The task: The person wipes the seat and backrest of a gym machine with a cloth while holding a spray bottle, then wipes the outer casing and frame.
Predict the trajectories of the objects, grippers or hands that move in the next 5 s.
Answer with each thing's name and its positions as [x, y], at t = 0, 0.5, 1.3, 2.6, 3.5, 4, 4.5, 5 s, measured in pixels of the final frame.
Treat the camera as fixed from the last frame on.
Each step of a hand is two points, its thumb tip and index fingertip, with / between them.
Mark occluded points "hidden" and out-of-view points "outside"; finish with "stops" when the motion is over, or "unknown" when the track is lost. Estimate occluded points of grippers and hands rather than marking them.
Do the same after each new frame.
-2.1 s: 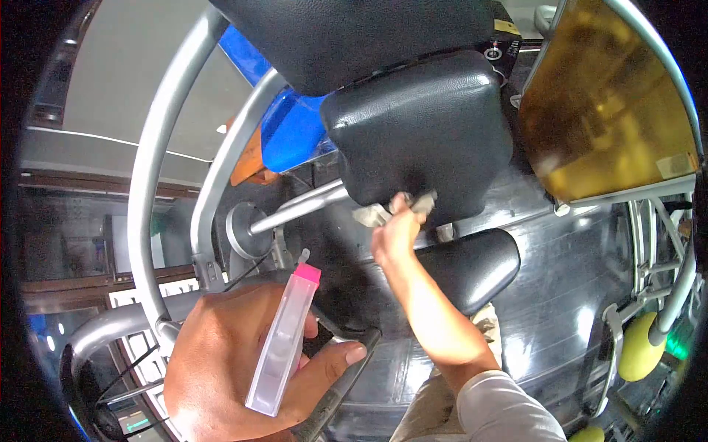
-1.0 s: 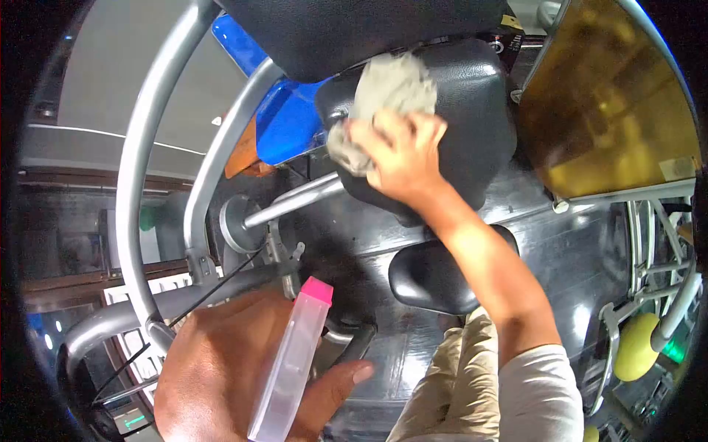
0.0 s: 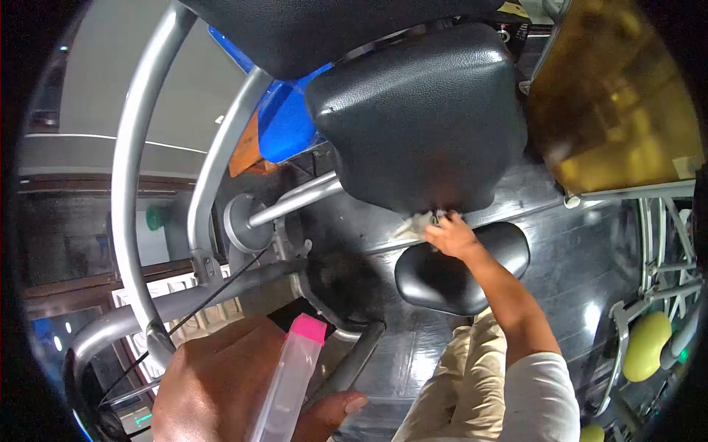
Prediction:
clear spray bottle with pink nozzle: [288, 380] [272, 389] [269, 381] [270, 380] [286, 384] [284, 389] [280, 380] [275, 378]
beige cleaning cloth: [420, 225] [448, 44] [393, 67] [423, 199] [470, 189] [492, 85] [455, 228] [494, 86]
left hand: [307, 368]/[328, 332] [300, 426]/[301, 344] [285, 413]/[283, 335] [286, 382]/[289, 337] [311, 394]/[302, 341] [314, 396]/[285, 335] [323, 394]/[310, 370] [321, 378]/[304, 340]
right hand: [431, 239]/[428, 235] [420, 102]/[409, 61] [425, 69]/[431, 32] [414, 209]/[409, 200] [457, 192]/[468, 189] [464, 93]/[470, 83] [464, 213]/[464, 209] [493, 105]/[498, 88]

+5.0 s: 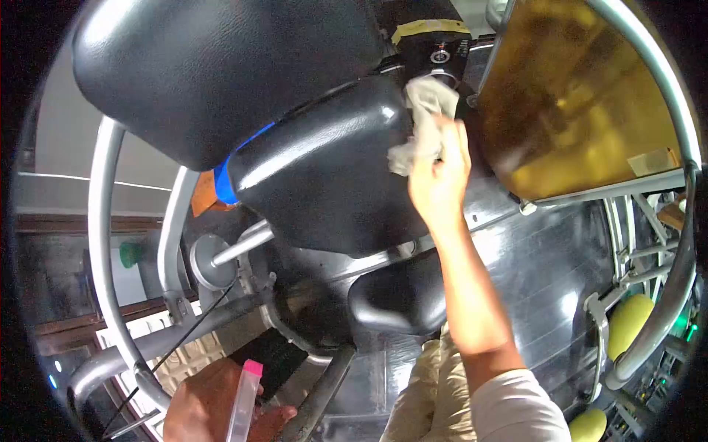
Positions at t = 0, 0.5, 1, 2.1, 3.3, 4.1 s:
clear spray bottle with pink nozzle: [243, 403] [249, 369] [257, 359] [320, 368] [381, 367] [356, 388]
beige cleaning cloth: [425, 122] [452, 136] hidden [445, 210] [415, 227] [386, 205]
left hand: [283, 402]/[262, 371] [260, 377]/[236, 339] [263, 377]/[236, 338] [369, 360]/[342, 350] [391, 351]/[382, 353] [363, 376]/[360, 382]
right hand: [425, 140]/[429, 123] [448, 143]/[447, 139] [438, 191]/[432, 192] [443, 234]/[440, 216] [415, 240]/[424, 200] [385, 225]/[377, 212]

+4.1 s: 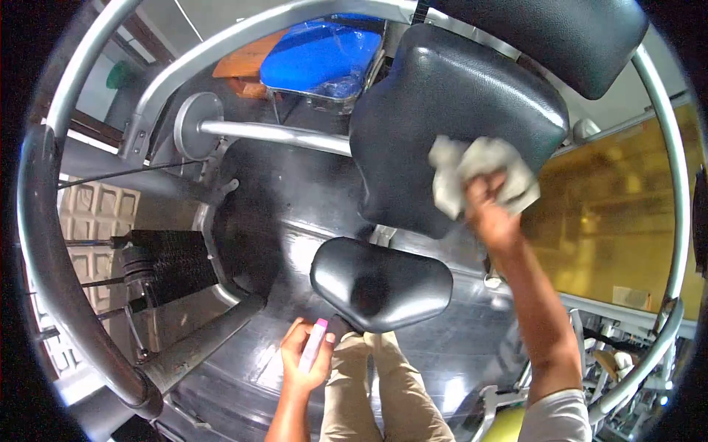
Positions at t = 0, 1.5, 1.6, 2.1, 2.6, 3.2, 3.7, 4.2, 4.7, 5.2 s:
clear spray bottle with pink nozzle: [313, 346] [293, 349] [295, 355] [305, 340] [299, 353] [320, 348] [326, 343] [316, 340] [294, 355] [289, 361]
beige cleaning cloth: [478, 175] [388, 232] [385, 224] [359, 159] [429, 76] [439, 191] [418, 244] [460, 293] [344, 263] [333, 298]
left hand: [330, 335]/[322, 340] [307, 333]/[302, 337] [307, 343]/[302, 349] [317, 328]/[312, 330] [307, 338]/[305, 344] [329, 332]/[325, 335] [338, 330]/[336, 334] [324, 325]/[319, 333] [304, 342]/[302, 352] [302, 351]/[298, 357]
right hand: [460, 191]/[464, 174] [385, 251]/[382, 241] [392, 242]/[391, 237] [350, 201]/[346, 192] [417, 118]/[425, 99] [437, 225]/[437, 215] [415, 261]/[414, 249] [477, 295]/[469, 292] [343, 254]/[347, 243] [340, 314]/[334, 308]

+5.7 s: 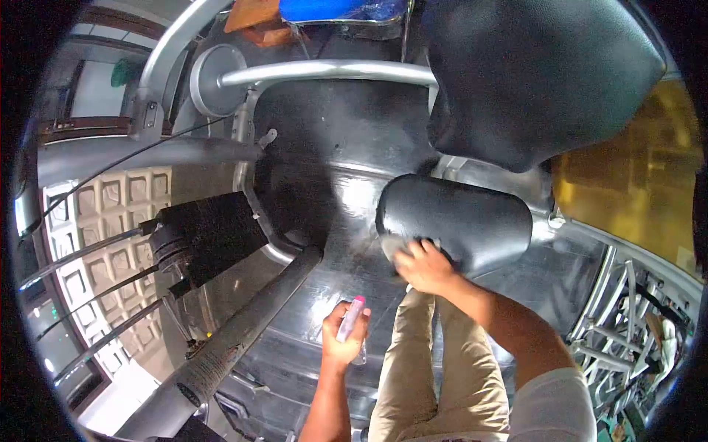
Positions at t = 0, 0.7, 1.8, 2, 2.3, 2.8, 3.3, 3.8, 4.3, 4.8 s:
clear spray bottle with pink nozzle: [352, 323] [355, 309] [364, 301] [372, 300] [365, 301] [412, 290] [492, 261] [517, 267] [471, 274] [469, 282]
beige cleaning cloth: [398, 248] [396, 239] [404, 165] [435, 170] [473, 174] [462, 173] [523, 245] [560, 233] [501, 263] [523, 198]
left hand: [365, 311]/[363, 320] [367, 295]/[366, 299] [372, 287]/[370, 292] [383, 286]/[382, 291] [376, 289]/[376, 293] [427, 287]/[425, 288] [506, 259]/[498, 260] [526, 265]/[520, 264] [483, 268]/[478, 274] [482, 271]/[477, 277]
right hand: [405, 274]/[405, 268] [378, 240]/[369, 241] [384, 180]/[389, 174] [441, 180]/[445, 181] [466, 176]/[474, 185] [467, 183]/[474, 187] [517, 261]/[526, 250] [555, 235]/[553, 230] [498, 288]/[501, 270] [515, 201]/[517, 197]

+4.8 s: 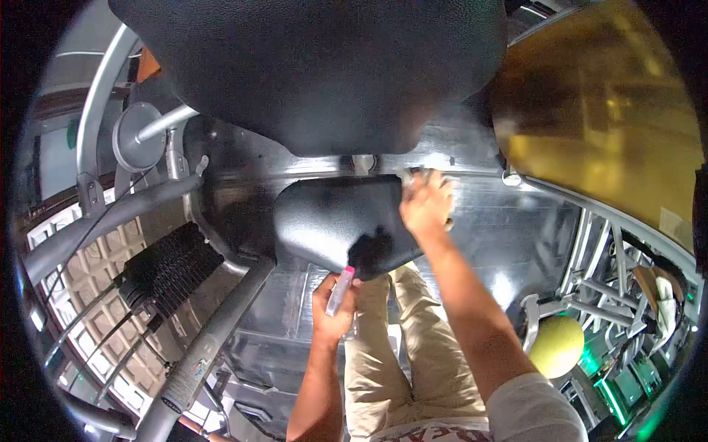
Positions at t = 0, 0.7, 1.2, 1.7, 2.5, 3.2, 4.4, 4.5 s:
clear spray bottle with pink nozzle: [341, 295] [310, 296] [281, 312] [263, 317] [270, 319] [274, 314] [304, 315] [292, 315]
beige cleaning cloth: [420, 181] [428, 220] [434, 187] [346, 252] [386, 284] [348, 288] [453, 249] [457, 213]
left hand: [355, 283]/[352, 288] [318, 280]/[318, 287] [284, 296]/[287, 298] [273, 303]/[273, 307] [284, 308]/[281, 312] [289, 307]/[287, 308] [321, 312]/[317, 313] [303, 312]/[301, 313]
right hand: [408, 188]/[414, 181] [418, 237]/[420, 230] [434, 184]/[437, 175] [354, 261]/[357, 259] [409, 283]/[415, 274] [367, 285]/[373, 282] [465, 238]/[467, 234] [451, 213]/[457, 207]

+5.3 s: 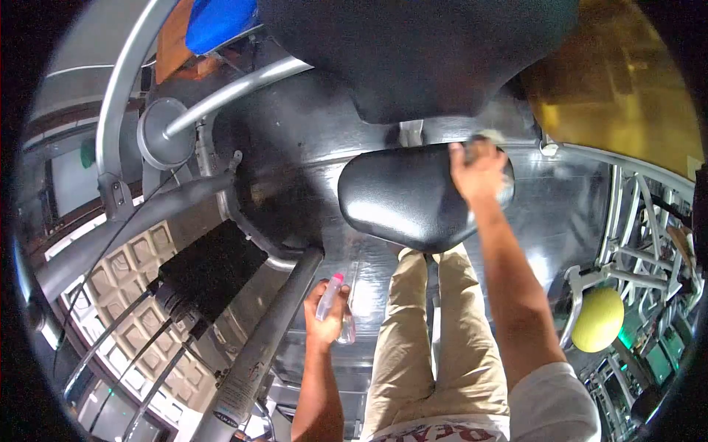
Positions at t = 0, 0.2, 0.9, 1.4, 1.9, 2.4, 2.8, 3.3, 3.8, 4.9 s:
clear spray bottle with pink nozzle: [333, 303] [334, 298] [329, 307] [314, 317] [327, 327] [342, 342] [353, 347] [397, 371] outside hidden
beige cleaning cloth: [487, 149] [372, 174] [397, 175] [492, 177] [402, 222] [423, 221] [457, 172] [416, 261] [567, 356] hidden
left hand: [345, 287]/[343, 293] [348, 284]/[344, 291] [337, 297]/[337, 297] [321, 302]/[321, 311] [338, 319]/[337, 319] [349, 334]/[349, 334] [363, 336]/[361, 339] [416, 361]/[408, 362] outside unknown
right hand: [462, 147]/[477, 144] [345, 185]/[346, 178] [385, 199]/[395, 190] [493, 196]/[502, 188] [383, 255]/[382, 249] [390, 256]/[390, 253] [469, 187]/[480, 178] [426, 276]/[428, 267] [571, 349]/[567, 345] unknown

